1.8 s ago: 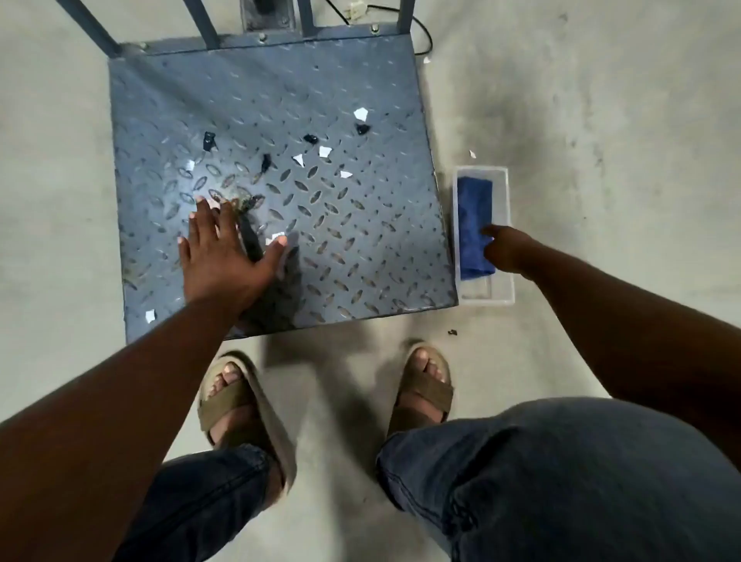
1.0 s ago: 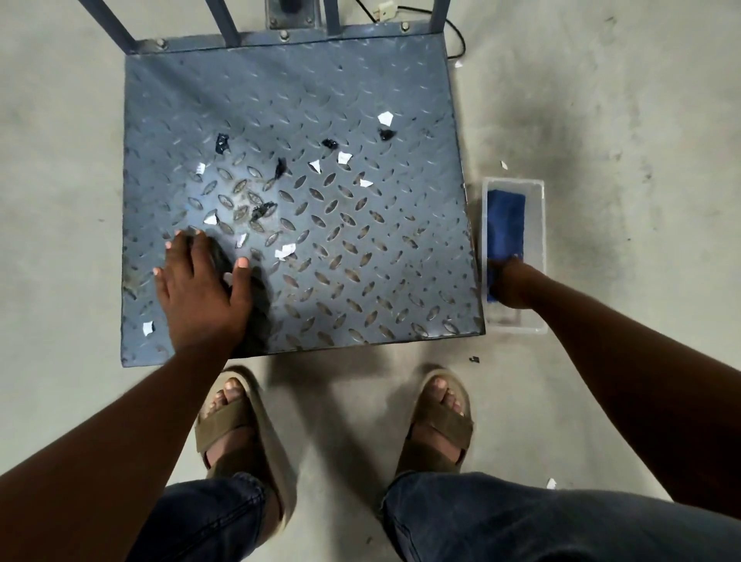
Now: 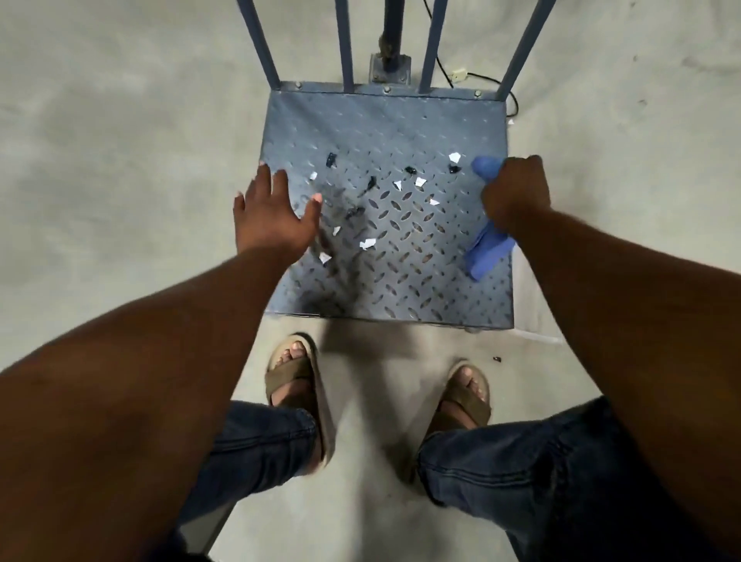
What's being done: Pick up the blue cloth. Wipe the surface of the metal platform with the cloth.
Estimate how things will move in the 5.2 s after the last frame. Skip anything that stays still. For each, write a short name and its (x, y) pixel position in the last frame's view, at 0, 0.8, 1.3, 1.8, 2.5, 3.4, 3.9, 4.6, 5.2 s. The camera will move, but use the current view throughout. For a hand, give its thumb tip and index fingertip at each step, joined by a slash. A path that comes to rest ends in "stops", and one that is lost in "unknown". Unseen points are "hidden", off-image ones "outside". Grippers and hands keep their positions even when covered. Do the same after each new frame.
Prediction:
blue cloth: (489, 238) (453, 199) (459, 198) (455, 197) (486, 138) (459, 103) (360, 118) (279, 155) (348, 205)
left hand: (316, 195)/(279, 170) (335, 255)/(298, 226) (335, 256)/(297, 227) (336, 255)/(297, 226) (335, 255)/(297, 226) (337, 258)/(298, 228) (336, 258)/(298, 229) (337, 262)/(299, 231) (338, 269)/(300, 234)
right hand: (494, 188)/(488, 179) (409, 216)/(435, 192) (418, 218)/(438, 193) (414, 217)/(431, 194) (467, 165)/(469, 160) (443, 141)/(448, 124) (391, 106)/(389, 107) (314, 170)/(306, 145) (303, 207)/(308, 197)

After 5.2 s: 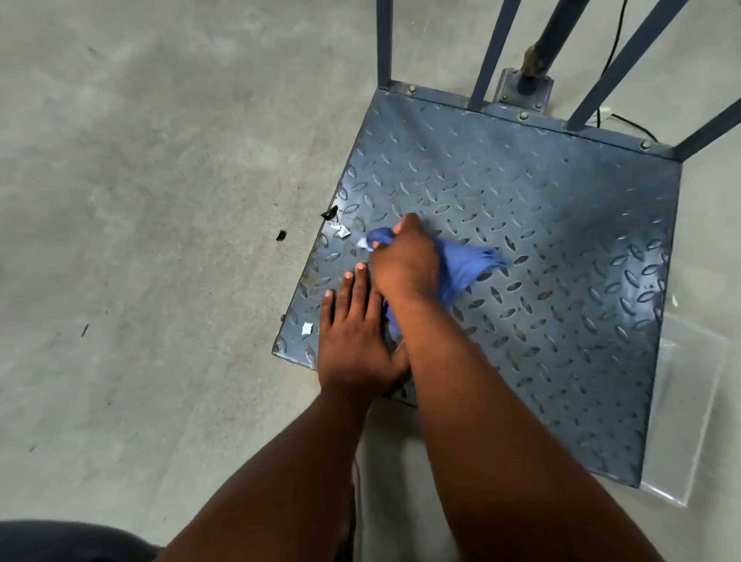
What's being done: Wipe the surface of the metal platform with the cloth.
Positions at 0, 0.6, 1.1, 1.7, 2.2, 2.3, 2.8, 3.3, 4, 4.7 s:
blue cloth: (454, 264) (503, 266) (432, 274) (473, 313) (417, 292) (411, 286) (415, 227) (347, 260) (349, 272) (409, 243)
left hand: (410, 334)/(373, 276) (342, 369)/(363, 256) (343, 378)/(320, 268) (347, 389)/(331, 274) (349, 389)/(304, 275) stops
right hand: (386, 245)/(396, 233) (542, 269)/(520, 293) (401, 329)/(446, 302) (439, 341)/(445, 339) (412, 310)/(418, 309) (387, 306)/(399, 301) (430, 236)/(424, 240) (358, 258)/(355, 255) (343, 333)/(327, 308) (400, 316)/(393, 259)

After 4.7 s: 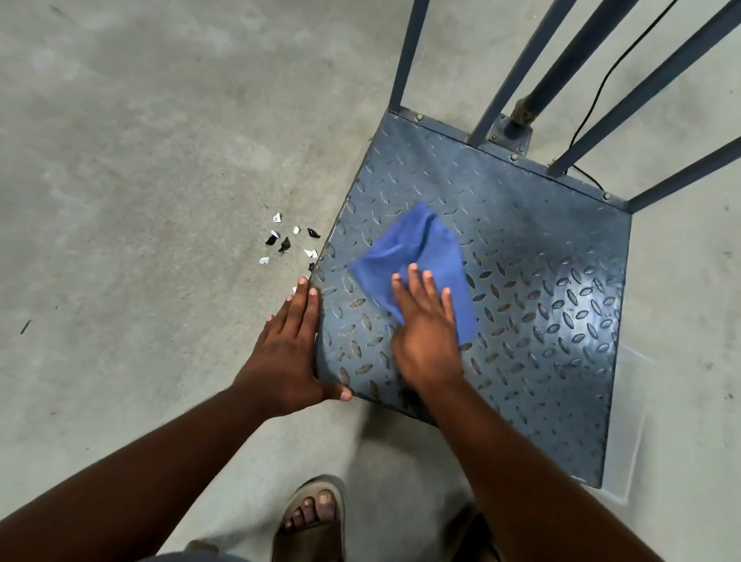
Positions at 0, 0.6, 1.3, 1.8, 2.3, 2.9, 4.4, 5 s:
blue cloth: (417, 261) (372, 312) (435, 324) (526, 391) (561, 440) (577, 438) (598, 296) (599, 302)
left hand: (360, 396)/(311, 282) (340, 403)/(310, 286) (299, 383)/(324, 276) (293, 390)/(341, 275) (295, 390)/(341, 275) (295, 386)/(343, 275) (272, 394)/(330, 279) (279, 389)/(341, 280)
right hand: (403, 329)/(399, 274) (362, 372)/(361, 334) (389, 357)/(413, 318) (471, 394)/(507, 368) (516, 426)/(554, 411) (537, 410)/(586, 413) (559, 288)/(592, 275) (558, 288)/(592, 273)

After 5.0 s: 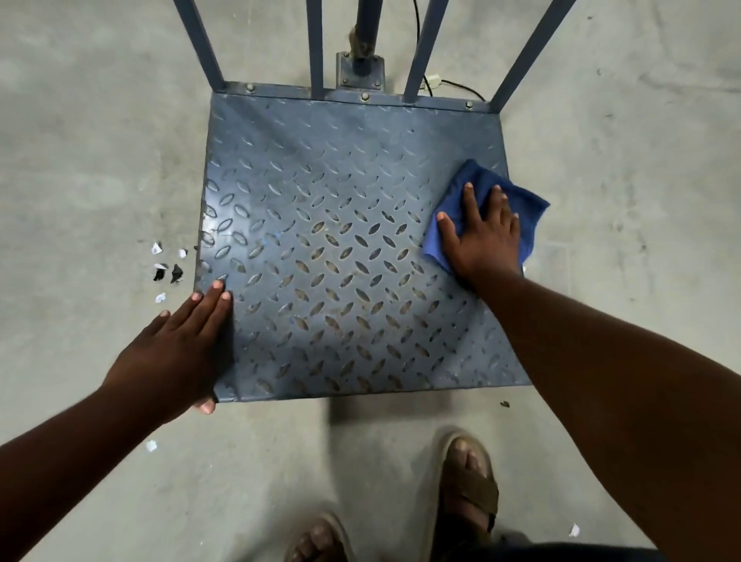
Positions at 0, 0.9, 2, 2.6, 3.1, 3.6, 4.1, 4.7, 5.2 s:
blue cloth: (486, 214) (453, 152) (285, 155) (259, 135) (300, 131) (301, 126) (260, 146) (268, 101) (266, 112)
left hand: (202, 427)/(222, 294) (198, 445)/(225, 307) (275, 330)/(231, 288) (276, 334)/(234, 291) (276, 336)/(234, 290) (276, 337)/(232, 291) (277, 335)/(236, 291) (279, 338)/(236, 293) (282, 342)/(239, 297)
right hand: (444, 215)/(473, 188) (411, 142)/(445, 124) (239, 185)/(253, 141) (210, 158)/(232, 119) (249, 138)/(282, 107) (272, 140)/(292, 108) (236, 182)/(236, 141) (232, 121)/(263, 82) (231, 126)/(252, 88)

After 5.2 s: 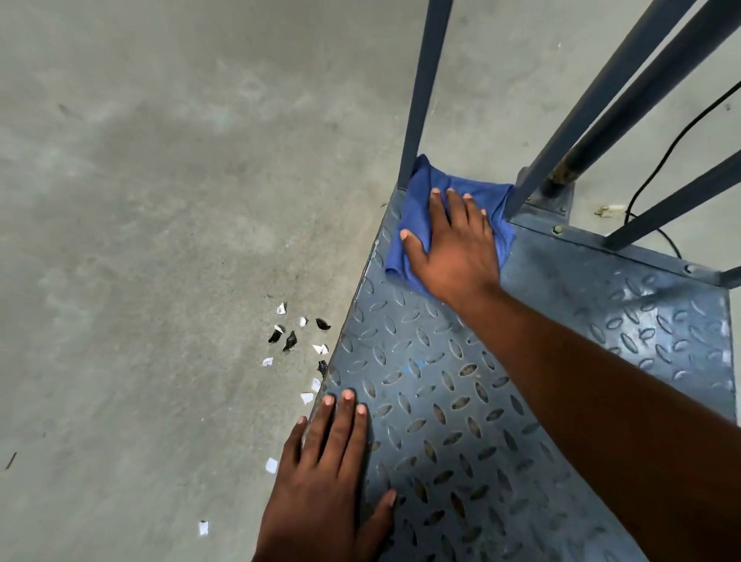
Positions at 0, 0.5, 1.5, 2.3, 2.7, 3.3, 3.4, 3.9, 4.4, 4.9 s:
blue cloth: (449, 222) (454, 230) (542, 244) (555, 243) (591, 291) (677, 283) (686, 289) (661, 280) (649, 303) (572, 363)
left hand: (389, 495)/(355, 413) (386, 485)/(356, 402) (425, 338)/(405, 281) (426, 338)/(407, 280) (430, 339)/(407, 281) (430, 341)/(410, 283) (427, 340)/(409, 284) (429, 341)/(409, 284) (429, 338)/(407, 281) (438, 352)/(408, 288)
right hand: (410, 230)/(442, 195) (421, 238)/(449, 202) (513, 226)/(542, 216) (536, 218)/(561, 214) (567, 297)/(578, 262) (653, 274)/(657, 265) (654, 283)/(661, 263) (624, 257)/(632, 253) (601, 304)/(625, 270) (524, 384)/(542, 329)

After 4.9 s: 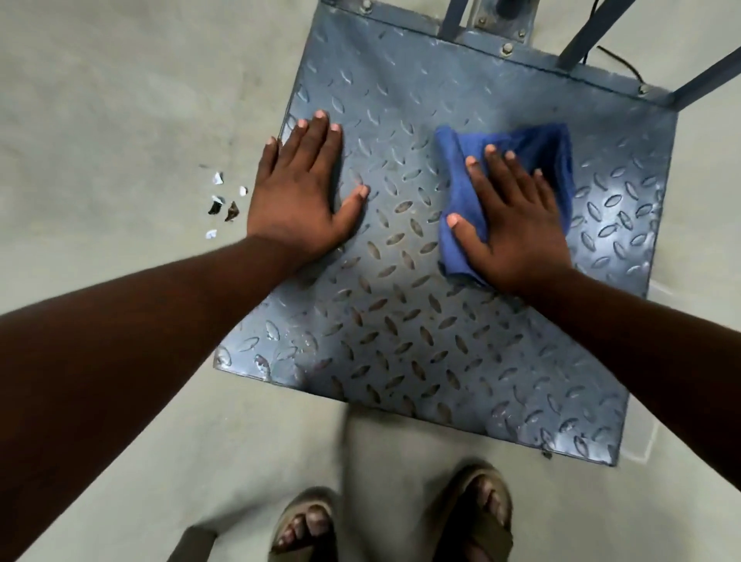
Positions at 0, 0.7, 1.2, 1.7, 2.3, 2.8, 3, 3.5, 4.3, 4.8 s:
blue cloth: (505, 191) (507, 214) (483, 189) (426, 199) (350, 124) (260, 182) (281, 157) (285, 153) (282, 180) (330, 58)
left hand: (365, 185)/(332, 120) (318, 384)/(294, 247) (325, 391)/(293, 239) (335, 345)/(289, 245) (329, 338)/(286, 249) (307, 315)/(306, 276) (309, 317)/(315, 276) stops
right hand: (458, 218)/(478, 160) (447, 236)/(478, 168) (411, 209)/(451, 143) (356, 227)/(387, 153) (291, 142)/(306, 92) (233, 230)/(260, 234) (237, 209)/(272, 213) (235, 206)/(271, 211) (251, 221)/(259, 192) (280, 87)/(296, 47)

